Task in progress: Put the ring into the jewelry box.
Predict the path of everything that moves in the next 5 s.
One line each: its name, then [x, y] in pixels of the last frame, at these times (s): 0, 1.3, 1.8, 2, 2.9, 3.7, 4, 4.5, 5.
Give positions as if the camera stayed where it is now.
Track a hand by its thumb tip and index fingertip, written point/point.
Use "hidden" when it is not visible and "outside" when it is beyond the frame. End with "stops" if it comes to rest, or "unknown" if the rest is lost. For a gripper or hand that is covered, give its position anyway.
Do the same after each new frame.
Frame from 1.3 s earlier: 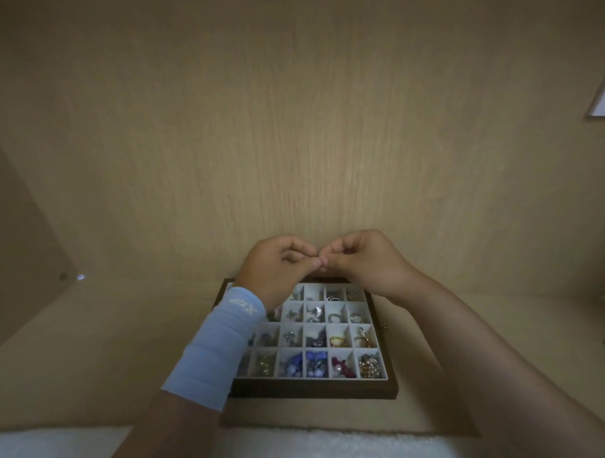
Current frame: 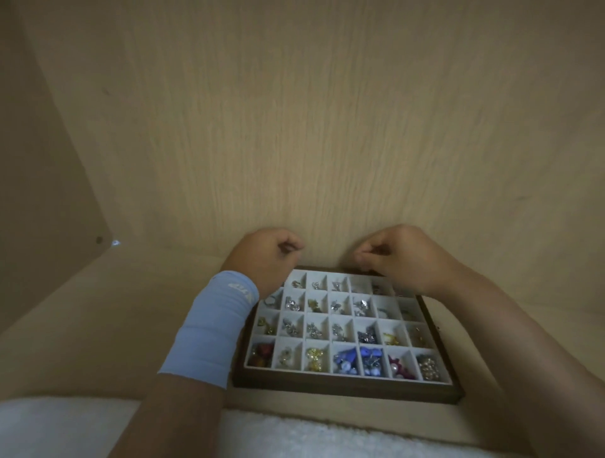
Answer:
small metal ring: hidden [424, 296] [336, 249] [326, 249] [302, 295] [318, 299] [318, 299] hidden hidden
left hand: [296, 250]/[304, 246] [358, 247]/[368, 266] [333, 256]/[334, 254] [325, 257]/[326, 251] [301, 292]/[299, 291] [317, 281]/[316, 278] [338, 275]/[344, 277] [303, 338]/[303, 327] [272, 359]/[287, 357]
right hand: [356, 257]/[352, 265] [433, 300]/[422, 303] [338, 253]/[336, 246] [326, 250]/[328, 242] [302, 286]/[301, 292] [354, 302]/[358, 300] [354, 290]/[356, 295] [302, 322]/[302, 326] [297, 365]/[294, 366]

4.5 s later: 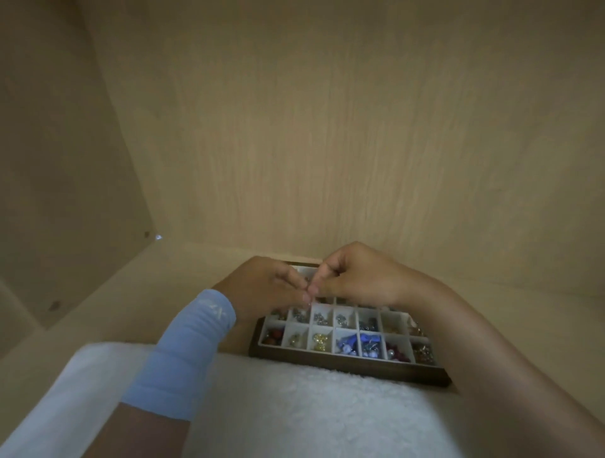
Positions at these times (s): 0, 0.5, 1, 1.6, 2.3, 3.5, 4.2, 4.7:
small thin ring: [428, 305] [428, 305] [428, 305] [434, 284] [359, 278] [364, 284] [364, 284] hidden
left hand: [309, 302]/[309, 295] [284, 319]/[296, 319] [392, 282]/[399, 274] [390, 265]/[399, 256] [337, 265]/[348, 261] [350, 272]/[354, 260] [355, 298]/[345, 262] [322, 353]/[301, 277]
right hand: [307, 289]/[307, 292] [304, 322]/[302, 324] [437, 301]/[431, 294] [433, 281]/[436, 290] [359, 277]/[358, 280] [376, 270]/[374, 275] [378, 306]/[379, 281] [374, 377]/[389, 275]

